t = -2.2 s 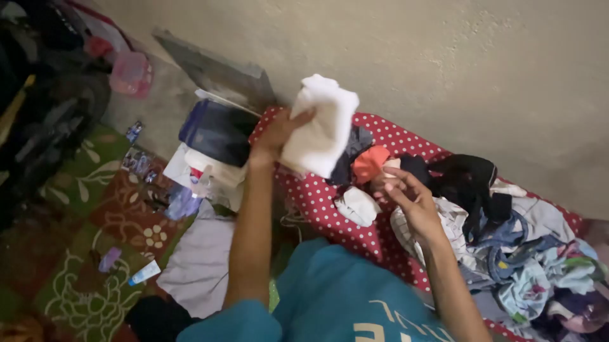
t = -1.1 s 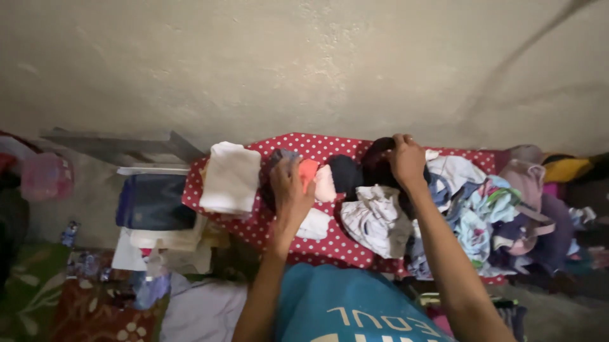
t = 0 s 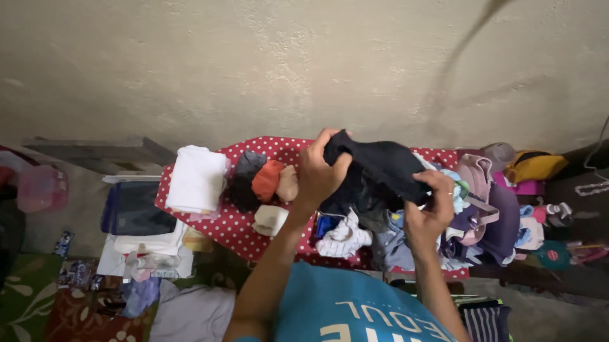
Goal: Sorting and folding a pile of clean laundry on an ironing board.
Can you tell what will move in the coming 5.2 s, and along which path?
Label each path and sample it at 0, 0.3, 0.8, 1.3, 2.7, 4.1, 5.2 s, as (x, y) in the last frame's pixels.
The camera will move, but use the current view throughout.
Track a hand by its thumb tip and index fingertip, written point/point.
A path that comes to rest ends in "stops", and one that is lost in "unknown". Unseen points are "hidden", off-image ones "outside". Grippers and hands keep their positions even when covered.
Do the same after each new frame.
black bra: (379, 169) (356, 182) (356, 190) (373, 187) (321, 166) (302, 218) (303, 225)
blue patterned underwear: (401, 178) (401, 178) (401, 178) (401, 178) (401, 178) (401, 178) (417, 180)
left hand: (347, 153)/(345, 136) (336, 148)/(343, 135) (341, 191)/(375, 162) (359, 213)/(378, 161) (292, 173)/(297, 167) (260, 209)/(242, 200) (390, 181)/(397, 151)
right hand: (409, 192)/(418, 177) (365, 211)/(374, 196) (366, 204)/(378, 161) (394, 184)/(400, 176) (320, 195)/(326, 170) (314, 210)/(317, 189) (432, 180)/(437, 169)

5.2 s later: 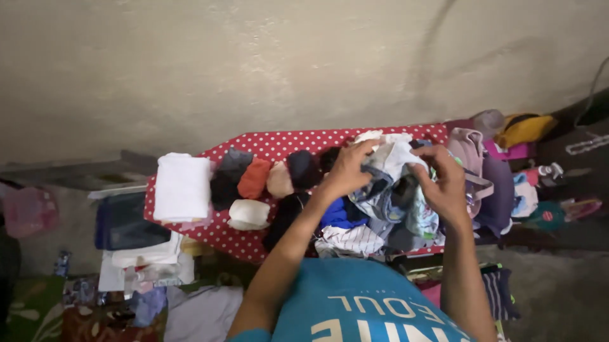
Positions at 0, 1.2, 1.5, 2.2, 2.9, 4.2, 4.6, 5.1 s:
blue patterned underwear: (392, 171) (383, 191) (384, 190) (386, 196) (374, 186) (376, 179) (380, 195) (387, 193)
left hand: (371, 171)/(375, 139) (359, 217)/(354, 199) (362, 193)/(360, 178) (386, 176)/(379, 169) (422, 193)/(398, 172) (367, 142)/(370, 164) (389, 162)/(392, 181) (354, 146)/(372, 151)
right hand: (411, 167)/(415, 155) (402, 216)/(411, 212) (403, 207)/(422, 192) (414, 194)/(440, 171) (458, 182)/(450, 175) (405, 209)/(423, 178) (386, 197)/(394, 173) (427, 223)/(406, 194)

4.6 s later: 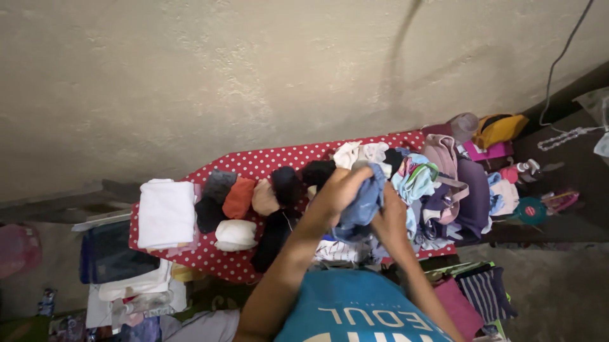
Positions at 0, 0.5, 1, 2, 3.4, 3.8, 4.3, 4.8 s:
blue patterned underwear: (362, 201) (369, 199) (373, 203) (388, 222) (358, 182) (357, 183) (364, 188) (364, 194)
left hand: (367, 169)/(371, 187) (332, 156)/(350, 160) (349, 168)/(357, 172) (337, 218)/(335, 196) (346, 207)/(348, 200) (342, 203)/(314, 191) (340, 204)/(327, 184) (345, 217)/(333, 200)
right hand: (368, 203)/(374, 179) (410, 225)/(389, 199) (391, 233)/(401, 182) (431, 251)/(428, 237) (397, 198)/(394, 175) (390, 186)/(398, 175) (402, 180)/(396, 166) (399, 199)/(397, 175)

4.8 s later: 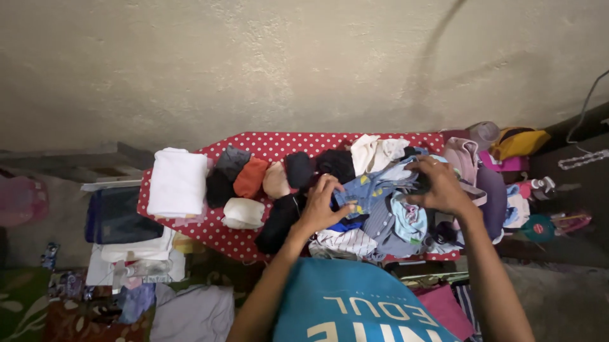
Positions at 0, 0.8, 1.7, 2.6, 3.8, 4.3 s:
blue patterned underwear: (373, 187) (361, 189) (368, 200) (326, 200) (264, 170) (263, 183)
left hand: (351, 207)/(341, 189) (337, 180)/(326, 163) (365, 219)/(359, 202) (323, 192)/(320, 182) (288, 177)/(260, 160) (366, 185)/(364, 156)
right hand: (408, 196)/(409, 171) (393, 209)/(395, 191) (389, 175)/(396, 179) (342, 204)/(340, 181) (361, 189)/(370, 181) (377, 168)/(378, 155)

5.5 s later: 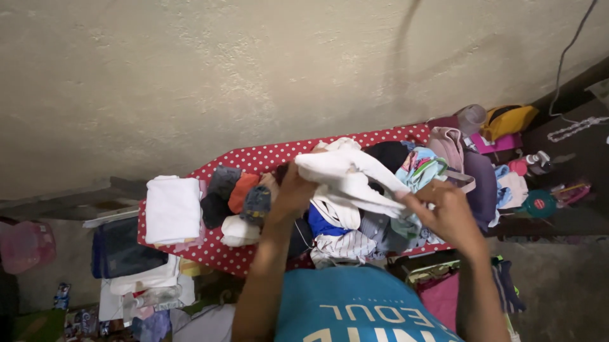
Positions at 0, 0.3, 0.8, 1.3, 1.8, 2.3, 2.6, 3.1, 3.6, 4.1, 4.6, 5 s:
white printed underwear: (350, 179) (344, 196) (369, 215) (365, 200) (339, 188) (330, 212) (344, 183) (342, 210) (357, 205) (352, 192) (317, 211) (284, 222)
left hand: (318, 168)/(322, 157) (336, 198)/(339, 178) (310, 193)/(335, 198) (312, 215)/(306, 206) (311, 146)/(293, 140) (319, 157)/(301, 147) (366, 209)/(374, 199) (365, 218)/(359, 198) (330, 201)/(342, 184) (352, 207)/(345, 186) (336, 210)/(329, 206) (314, 217)/(297, 203)
right hand: (402, 197)/(408, 205) (349, 210)/(372, 169) (421, 211)/(403, 179) (423, 213)/(422, 192) (408, 237)/(399, 223) (376, 222)/(371, 210) (376, 174)/(364, 167) (364, 207)/(357, 195) (374, 204)/(375, 193) (387, 202)/(390, 182) (363, 223)/(352, 207) (322, 224)/(321, 199)

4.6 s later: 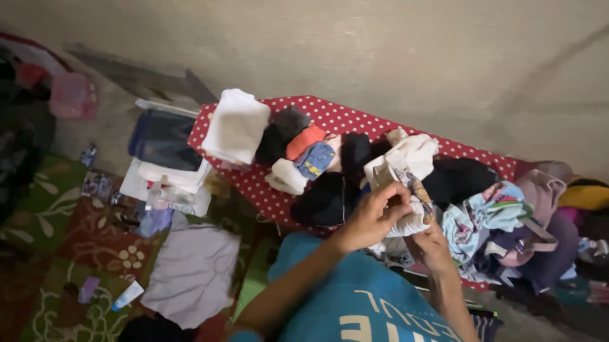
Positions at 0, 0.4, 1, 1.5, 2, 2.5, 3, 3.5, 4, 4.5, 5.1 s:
white printed underwear: (404, 201) (372, 198) (338, 199) (324, 142) (300, 146) (316, 144) stops
plain cream underwear: (409, 155) (409, 155) (409, 155) (409, 155) (410, 172) (427, 218) (454, 207) (434, 214) (439, 208) (450, 225) (432, 216)
left hand: (411, 208)/(405, 201) (383, 204)/(374, 183) (341, 184)/(341, 174) (346, 149)/(336, 135) (339, 138)/(326, 123) (435, 160)/(452, 172) (463, 213)/(482, 196) (445, 185)/(467, 201) (451, 195)/(454, 165) (452, 211)/(475, 185) (441, 199)/(456, 209)
right hand: (414, 230)/(407, 210) (381, 213)/(389, 189) (369, 195)/(364, 175) (367, 155)/(372, 144) (419, 198)/(426, 187) (459, 270)/(452, 258) (476, 220)/(507, 200) (466, 221)/(479, 211) (439, 252)/(438, 241) (477, 225)/(474, 213) (438, 224)/(463, 206)

